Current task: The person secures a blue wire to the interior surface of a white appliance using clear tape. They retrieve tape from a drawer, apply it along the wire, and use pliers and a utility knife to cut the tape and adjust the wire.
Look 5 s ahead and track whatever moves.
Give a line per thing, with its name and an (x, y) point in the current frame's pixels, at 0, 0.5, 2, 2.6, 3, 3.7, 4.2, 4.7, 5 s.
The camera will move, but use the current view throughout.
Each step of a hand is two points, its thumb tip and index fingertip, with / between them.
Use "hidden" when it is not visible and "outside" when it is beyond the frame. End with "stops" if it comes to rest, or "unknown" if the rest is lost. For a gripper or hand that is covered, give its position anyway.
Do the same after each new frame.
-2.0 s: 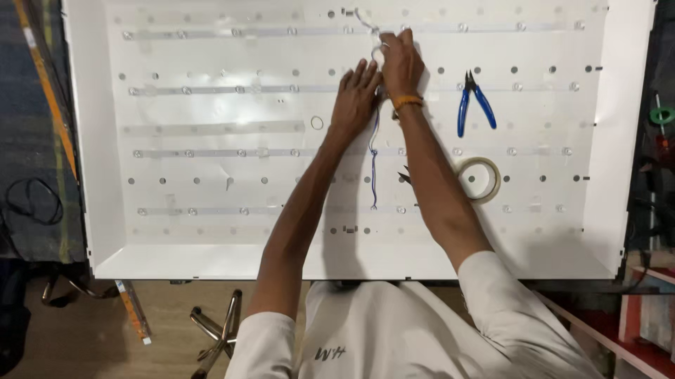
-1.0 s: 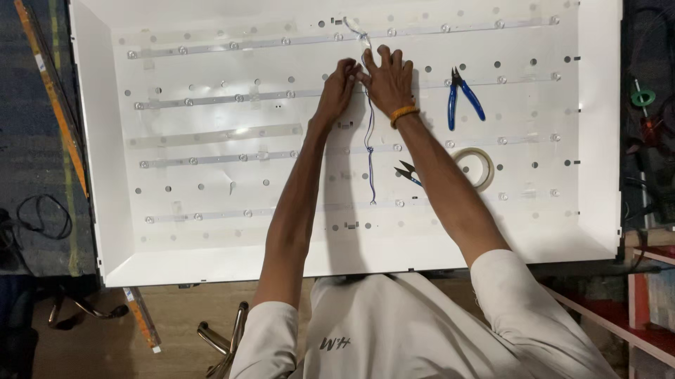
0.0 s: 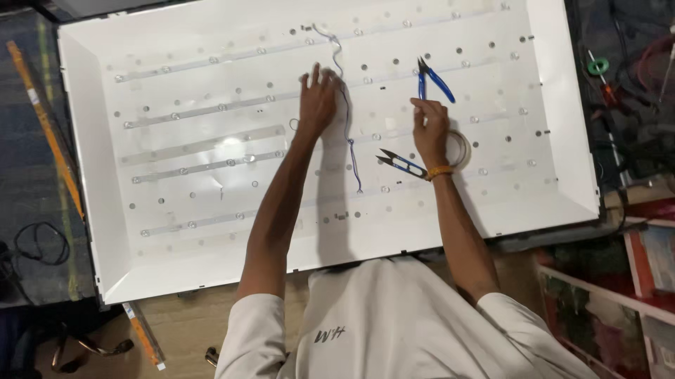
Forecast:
roll of clear tape: (452, 151) (451, 162) (372, 243) (373, 258) (383, 253) (377, 260) stops
left hand: (327, 90)/(333, 73) (377, 169)/(377, 161) (354, 236)/(348, 229) (352, 252)/(348, 252) (360, 243)/(362, 235) (360, 256)/(358, 251) (355, 259)/(355, 254) stops
right hand: (417, 110)/(413, 102) (436, 181)/(439, 169) (382, 263)/(376, 249) (388, 278)/(382, 265) (389, 272)/(389, 259) (383, 287)/(381, 270) (381, 293)/(378, 274) (385, 287)/(380, 270) (386, 287)/(382, 270)

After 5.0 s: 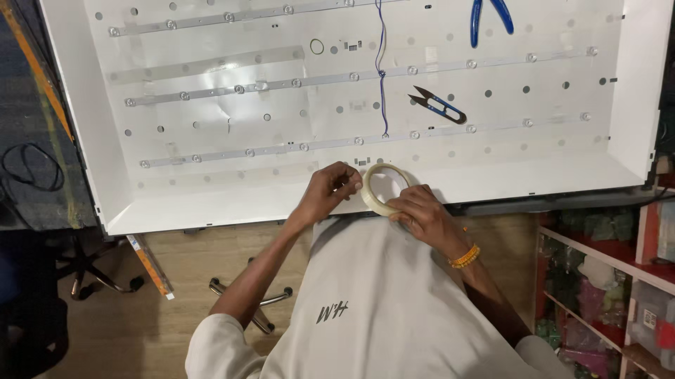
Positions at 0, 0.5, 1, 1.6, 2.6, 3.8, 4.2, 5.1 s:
roll of clear tape: (387, 189) (382, 192) (383, 184) (378, 189) (391, 105) (393, 93) stops
left hand: (358, 183)/(357, 182) (357, 182)/(351, 185) (355, 174)/(359, 171) (355, 177)/(349, 175) (377, 33)/(369, 33) (375, 45)/(389, 29) (375, 65)/(397, 47) (379, 127)/(391, 70)
right hand: (390, 220)/(388, 202) (387, 223)/(386, 204) (381, 214)/(383, 199) (380, 215)/(385, 197) (382, 108)/(401, 80) (379, 99)/(400, 68) (380, 103)/(406, 67) (377, 95)/(405, 69)

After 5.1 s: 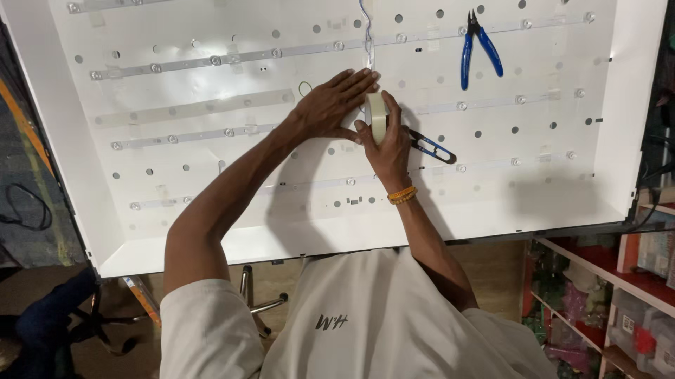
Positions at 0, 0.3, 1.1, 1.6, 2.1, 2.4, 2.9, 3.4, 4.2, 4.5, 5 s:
roll of clear tape: (377, 117) (379, 135) (374, 145) (378, 138) (379, 173) (380, 170) (375, 170) (371, 171) (373, 165) (385, 204) (384, 197)
left hand: (362, 147)/(374, 85) (362, 145)/(373, 81) (363, 155)/(374, 99) (366, 155)/(373, 104) (366, 158)/(380, 111) (362, 162)/(376, 106) (362, 150)/(380, 109) (362, 156)/(375, 122) (369, 173)/(374, 125) (368, 184)/(376, 118) (372, 205)/(383, 149)
right hand: (357, 121)/(386, 91) (363, 142)/(386, 116) (362, 151)/(384, 121) (366, 147)/(392, 118) (369, 184)/(389, 153) (368, 179)/(394, 152) (360, 183)/(386, 153) (356, 189)/(382, 154) (366, 185)/(382, 161) (379, 204)/(392, 184) (376, 200)/(388, 181)

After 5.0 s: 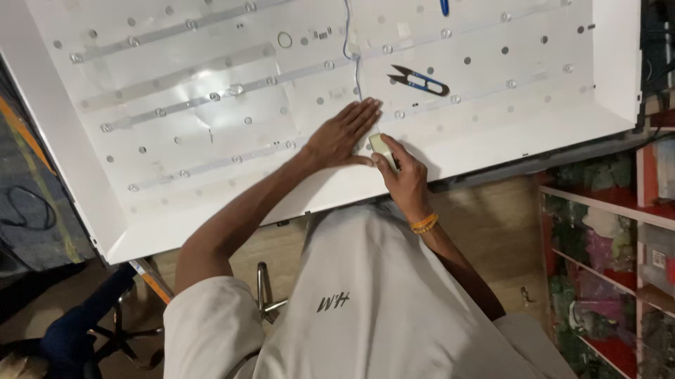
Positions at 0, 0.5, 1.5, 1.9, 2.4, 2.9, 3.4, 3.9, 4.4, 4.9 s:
roll of clear tape: (384, 154) (380, 156) (369, 168) (369, 169) (373, 168) (373, 167) (378, 168) (384, 170) (317, 134) (347, 114)
black and blue thread snips: (420, 81) (420, 81) (406, 86) (388, 133) (371, 139) (370, 139) (382, 137) (399, 72) (407, 48) (407, 48)
left hand: (375, 169)/(378, 112) (370, 166)/(371, 129) (363, 158)/(358, 145) (361, 159)/(352, 148) (367, 159)/(353, 153) (367, 159)/(354, 151) (374, 164)/(357, 149) (385, 175)/(370, 146) (307, 138)/(301, 114) (354, 134)/(330, 91)
right hand: (377, 157)/(387, 137) (373, 168)/(382, 140) (404, 94)/(407, 81) (390, 131)/(399, 143) (370, 134)/(388, 153) (369, 133)/(388, 153) (386, 128)/(397, 144) (392, 92)/(402, 67) (358, 147)/(360, 120) (360, 133)/(355, 121)

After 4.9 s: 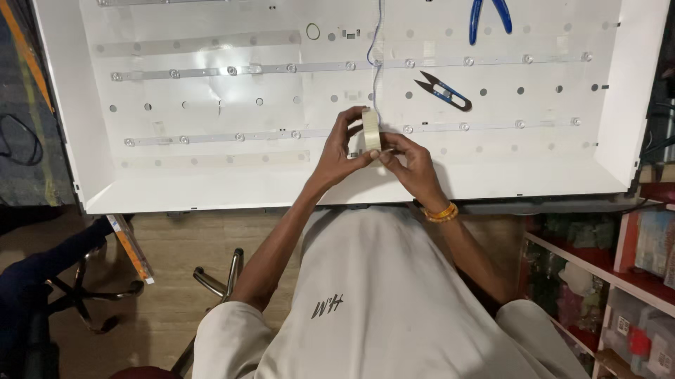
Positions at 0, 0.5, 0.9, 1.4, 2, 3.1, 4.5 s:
roll of clear tape: (371, 133) (377, 152) (379, 156) (375, 160) (374, 153) (305, 91) (305, 91)
left hand: (377, 154)/(363, 108) (384, 179)/(380, 125) (385, 180)/(381, 128) (378, 172)/(380, 135) (377, 165)/(372, 127) (356, 69)/(364, 48) (362, 70)/(375, 48)
right hand: (383, 153)/(379, 141) (388, 136)/(388, 129) (387, 136)/(391, 136) (394, 111)/(390, 111) (373, 49)/(393, 27) (378, 51)/(377, 49) (380, 50)/(381, 47)

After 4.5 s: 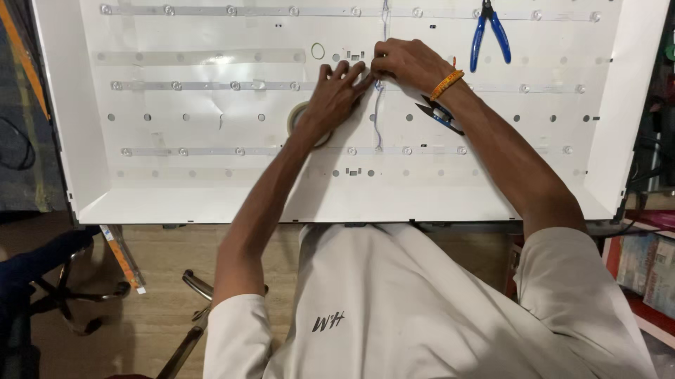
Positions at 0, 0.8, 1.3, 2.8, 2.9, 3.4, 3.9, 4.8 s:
thin blue and white wire: (380, 65) (376, 49) (376, 42) (374, 26) stops
left hand: (361, 93)/(374, 72) (365, 96)/(370, 75) (369, 97)/(371, 70) (359, 94)/(360, 79) (359, 91)/(361, 76) (360, 89)/(363, 70) (375, 63)/(373, 35) (378, 72)/(375, 46)
right hand: (378, 75)/(380, 72) (378, 71)/(373, 65) (391, 69)/(373, 54) (354, 37)/(374, 24) (353, 36)/(373, 22) (356, 18)/(375, 4) (354, 3)/outside outside

